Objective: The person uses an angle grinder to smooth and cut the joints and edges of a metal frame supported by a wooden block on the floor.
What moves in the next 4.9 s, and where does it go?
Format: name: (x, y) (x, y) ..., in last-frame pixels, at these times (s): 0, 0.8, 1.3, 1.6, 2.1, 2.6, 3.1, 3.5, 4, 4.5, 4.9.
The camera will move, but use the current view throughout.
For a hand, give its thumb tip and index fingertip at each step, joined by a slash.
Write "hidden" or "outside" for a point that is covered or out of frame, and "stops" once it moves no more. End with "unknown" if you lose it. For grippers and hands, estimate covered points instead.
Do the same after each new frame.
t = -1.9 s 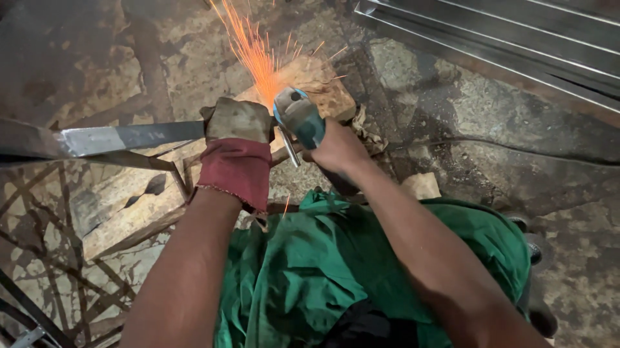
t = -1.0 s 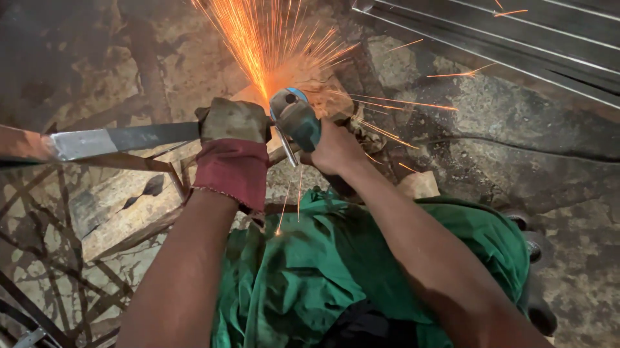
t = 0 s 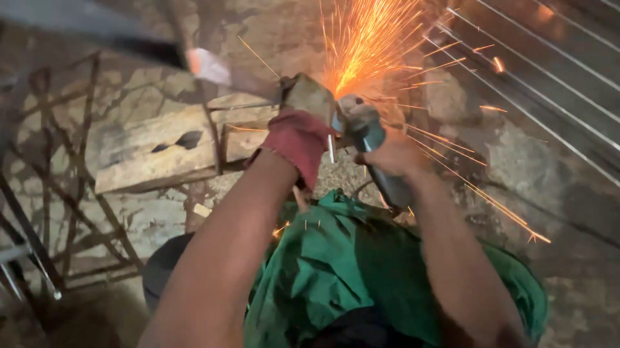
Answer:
teal angle grinder with blue disc: (370, 143) (373, 151) (372, 135) (372, 142) (378, 130) (373, 135) (373, 128) (371, 135) (371, 135) (366, 129) (368, 126)
welded crossed-bar metal frame: (199, 66) (201, 87) (210, 102) (195, 104) (197, 118) (176, 99) (177, 128) (176, 108) (175, 103) (168, 99) (165, 113)
left hand: (324, 126)/(311, 114) (314, 116)/(310, 111) (306, 188)/(316, 163) (313, 117)/(308, 113) (322, 118)/(315, 114) (312, 141)/(315, 129) (309, 114)/(307, 115) (310, 127)/(311, 120) (310, 168)/(320, 147) (303, 158)/(308, 150) (311, 124)/(307, 116)
right hand: (359, 161)/(372, 139) (366, 172)/(379, 154) (363, 155)/(381, 138) (361, 161)/(379, 143) (368, 149)/(390, 126) (365, 155)/(380, 137) (363, 149)/(381, 128) (364, 155)/(376, 137) (361, 153)/(374, 139) (361, 150)/(379, 129) (364, 147)/(381, 125)

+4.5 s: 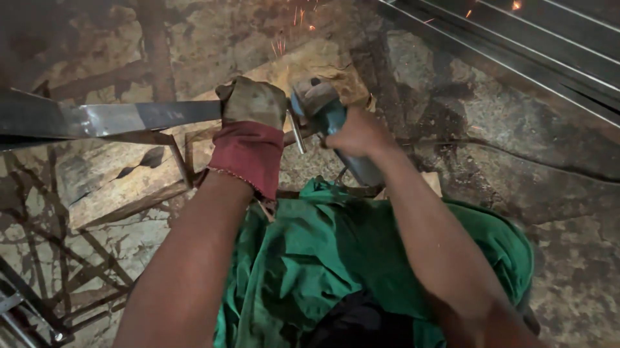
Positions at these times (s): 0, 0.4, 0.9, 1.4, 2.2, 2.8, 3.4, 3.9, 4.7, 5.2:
teal angle grinder with blue disc: (331, 121) (332, 119) (331, 118) (329, 115) (324, 119) (322, 121) (327, 108) (329, 120) (322, 116) (318, 111)
welded crossed-bar metal frame: (95, 121) (97, 136) (102, 119) (95, 121) (87, 112) (83, 103) (85, 108) (88, 107) (70, 95) (73, 108)
left hand: (266, 163)/(270, 153) (270, 123)/(265, 115) (269, 178)/(270, 159) (264, 177)/(267, 159) (262, 164)/(262, 157) (261, 168)/(261, 154) (262, 107)/(258, 108) (266, 117)/(263, 113) (262, 153)/(260, 145) (259, 167)/(261, 153)
right hand: (328, 144)/(345, 119) (330, 142)/(347, 115) (322, 145)/(345, 110) (323, 142)/(340, 115) (319, 144)/(327, 121) (320, 146)/(336, 116) (324, 134)/(335, 112) (326, 145)/(338, 115) (312, 143)/(333, 113) (314, 135)/(324, 117)

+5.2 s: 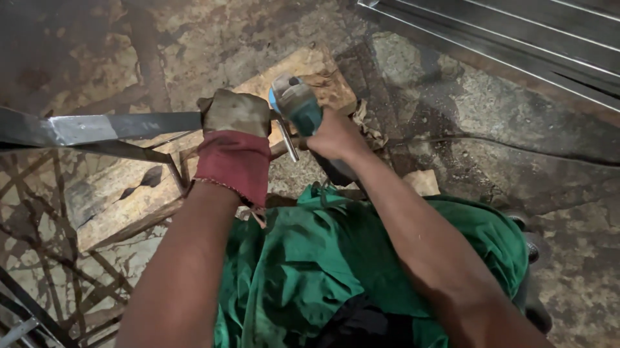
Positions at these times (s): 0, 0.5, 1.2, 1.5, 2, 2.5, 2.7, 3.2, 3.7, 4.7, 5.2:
teal angle grinder with blue disc: (306, 120) (319, 149) (331, 113) (311, 117) (316, 147) (330, 138) (336, 132) (366, 132) (358, 127) (346, 130) (350, 131)
welded crossed-bar metal frame: (74, 130) (77, 113) (87, 149) (87, 156) (79, 133) (82, 134) (82, 143) (109, 135) outside outside outside
left hand: (251, 176)/(253, 163) (251, 161)/(255, 150) (248, 181)/(247, 165) (250, 185)/(245, 168) (254, 158)/(254, 147) (253, 164)/(260, 153) (254, 128)/(251, 124) (271, 117)/(269, 116) (204, 129)/(196, 134) (164, 155)/(134, 158) (142, 163)/(121, 176)
right hand: (303, 143)/(312, 125) (318, 172)/(324, 150) (325, 136)/(345, 117) (308, 139)/(324, 112) (318, 172)/(325, 150) (332, 161)/(342, 138) (334, 153)/(346, 137) (353, 151)/(362, 138) (346, 145)/(355, 122) (334, 149)/(345, 139) (338, 148)/(348, 135)

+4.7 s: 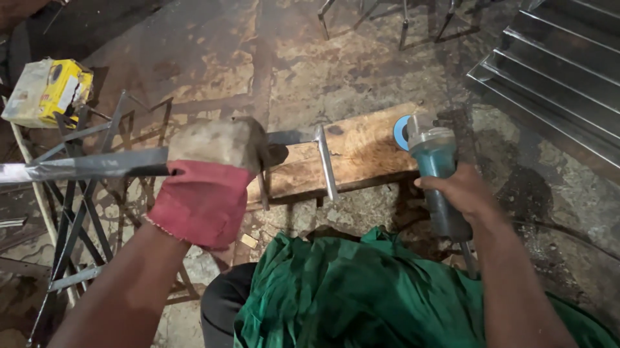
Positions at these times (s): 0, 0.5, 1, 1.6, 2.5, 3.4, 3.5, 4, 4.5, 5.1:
teal angle grinder with blue disc: (437, 169) (441, 172) (454, 167) (449, 167) (436, 194) (374, 160) (373, 161) (363, 147) (366, 148) (370, 146)
welded crossed-bar metal frame: (107, 165) (95, 178) (150, 191) (162, 208) (169, 192) (202, 212) (196, 209) (203, 206) stops
left hand: (279, 152)/(251, 148) (256, 155)/(234, 161) (289, 132)/(260, 145) (307, 114)/(302, 73) (260, 158)/(232, 169) (268, 165)/(256, 171) (267, 167)/(258, 168) (274, 160)/(259, 166) (270, 162)/(261, 166) (281, 169)/(267, 168)
right hand: (420, 185)/(431, 178) (424, 185)/(435, 175) (435, 185)/(446, 167) (431, 180)/(440, 162) (420, 211)/(437, 194) (351, 177)/(367, 160) (351, 177)/(370, 159) (341, 163)/(357, 147) (344, 164)/(358, 148) (350, 162)/(366, 144)

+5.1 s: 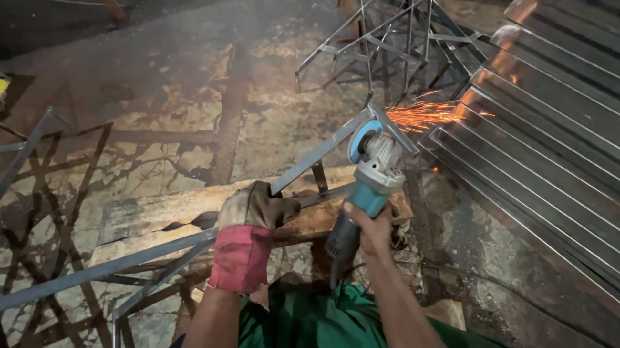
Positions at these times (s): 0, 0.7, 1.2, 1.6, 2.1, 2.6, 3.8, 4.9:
teal angle grinder with blue disc: (366, 195) (370, 198) (424, 202) (401, 191) (386, 176) (388, 163) (377, 173) (398, 174)
welded crossed-bar metal frame: (211, 235) (214, 234) (223, 238) (229, 236) (220, 218) (236, 213) (200, 225) (217, 234)
left hand: (294, 208)/(276, 204) (277, 219)/(284, 201) (278, 231)/(288, 219) (285, 222)/(287, 214) (285, 191)/(278, 193) (277, 194)/(276, 180) (260, 208)/(262, 199) (251, 225)/(252, 235)
right hand: (348, 207)/(361, 192) (356, 205)/(362, 198) (404, 214)/(431, 204) (392, 207)/(417, 171) (378, 197)/(397, 176) (384, 182)/(401, 156) (365, 192)/(388, 169) (390, 198)/(408, 184)

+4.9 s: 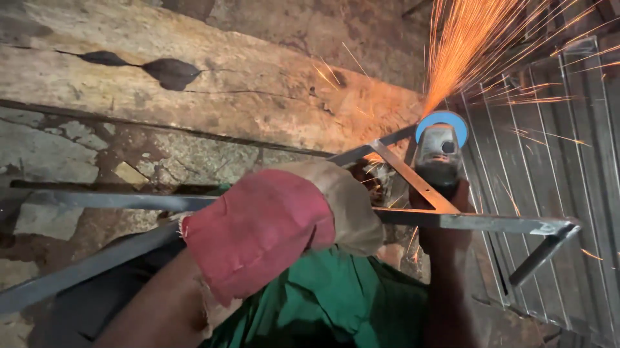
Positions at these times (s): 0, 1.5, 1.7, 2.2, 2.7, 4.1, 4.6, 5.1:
left hand: (300, 244)/(278, 245) (266, 239)/(272, 240) (264, 241)/(269, 240) (255, 252)/(267, 239) (238, 252)/(273, 232) (285, 235)/(268, 236) (279, 229)/(264, 232) (254, 248)/(249, 236)
right hand: (412, 191)/(440, 186) (420, 187)/(452, 182) (420, 184)/(452, 180) (415, 185)/(448, 180) (417, 179)/(450, 176) (408, 190)/(445, 182) (410, 188)/(441, 182) (405, 188)/(438, 181)

